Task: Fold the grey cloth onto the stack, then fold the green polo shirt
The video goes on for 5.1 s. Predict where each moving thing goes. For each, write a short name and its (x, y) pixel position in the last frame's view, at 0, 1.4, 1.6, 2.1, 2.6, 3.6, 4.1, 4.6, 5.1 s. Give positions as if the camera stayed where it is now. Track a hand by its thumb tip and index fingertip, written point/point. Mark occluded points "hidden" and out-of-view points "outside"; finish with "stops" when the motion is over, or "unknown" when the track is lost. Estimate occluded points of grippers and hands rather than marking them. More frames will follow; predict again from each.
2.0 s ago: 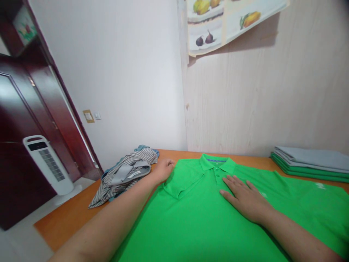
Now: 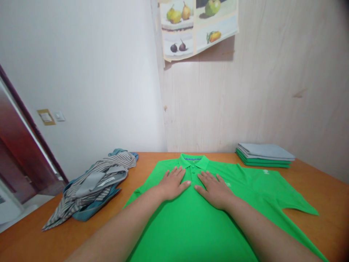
green polo shirt: (195, 220) (195, 220) (195, 220) (195, 220) (195, 220) (200, 230) (202, 226) (197, 228) (188, 230)
left hand: (190, 184)/(186, 172) (197, 198)/(190, 184) unknown

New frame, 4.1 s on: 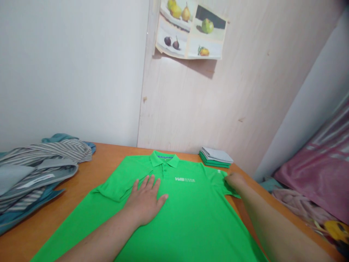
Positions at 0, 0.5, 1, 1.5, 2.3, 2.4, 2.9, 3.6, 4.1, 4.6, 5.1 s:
green polo shirt: (165, 222) (164, 223) (162, 226) stops

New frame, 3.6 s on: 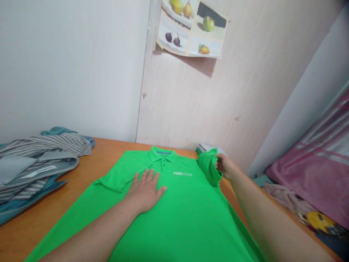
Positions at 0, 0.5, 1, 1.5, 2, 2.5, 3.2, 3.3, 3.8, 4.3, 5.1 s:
green polo shirt: (161, 217) (161, 217) (161, 217) (160, 217) (160, 214) (164, 210) (160, 202) (160, 203) (160, 203) (161, 203) (163, 204)
right hand: (210, 155)/(209, 156) (204, 157)/(202, 157) (213, 181)/(216, 181) (215, 181)/(215, 183) (210, 199)/(211, 188) (210, 200)/(210, 189) (210, 202)/(209, 190) (211, 202)/(209, 189) stops

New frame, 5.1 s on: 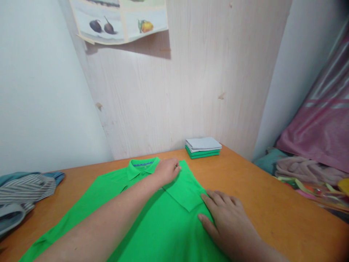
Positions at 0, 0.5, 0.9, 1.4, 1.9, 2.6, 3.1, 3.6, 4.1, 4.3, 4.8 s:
green polo shirt: (150, 229) (151, 231) (154, 227) (156, 224) (155, 229) (145, 229) stops
left hand: (180, 169)/(177, 169) (190, 190)/(186, 188) (203, 191)/(196, 176) (196, 175)/(189, 166) (189, 172)/(182, 163) (104, 189)/(106, 182) (121, 198)/(117, 185) (121, 188)/(117, 179) (122, 186)/(118, 176) (120, 184)/(117, 176) (98, 213)/(98, 201)
right hand: (201, 215)/(201, 197) (203, 212)/(202, 199) (204, 211)/(202, 199) (198, 220)/(196, 200) (199, 220)/(197, 200) (198, 211)/(199, 197) (172, 187)/(180, 175) (168, 179)/(174, 168) (167, 177)/(173, 167) (175, 169)/(180, 162) (200, 178)/(202, 174)

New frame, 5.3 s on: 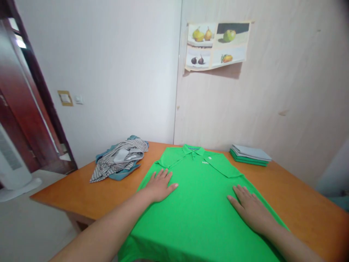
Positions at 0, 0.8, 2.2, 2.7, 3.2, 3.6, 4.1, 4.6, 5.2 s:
green polo shirt: (196, 193) (196, 193) (200, 198) (197, 201) (197, 203) (193, 201) (197, 199) stops
left hand: (178, 186)/(172, 174) (162, 170)/(158, 166) (157, 192)/(158, 183) (132, 200)/(135, 197) (121, 234)/(119, 239) (109, 236)/(111, 242) (140, 219)/(141, 209) (168, 213)/(162, 195) (168, 213)/(162, 194)

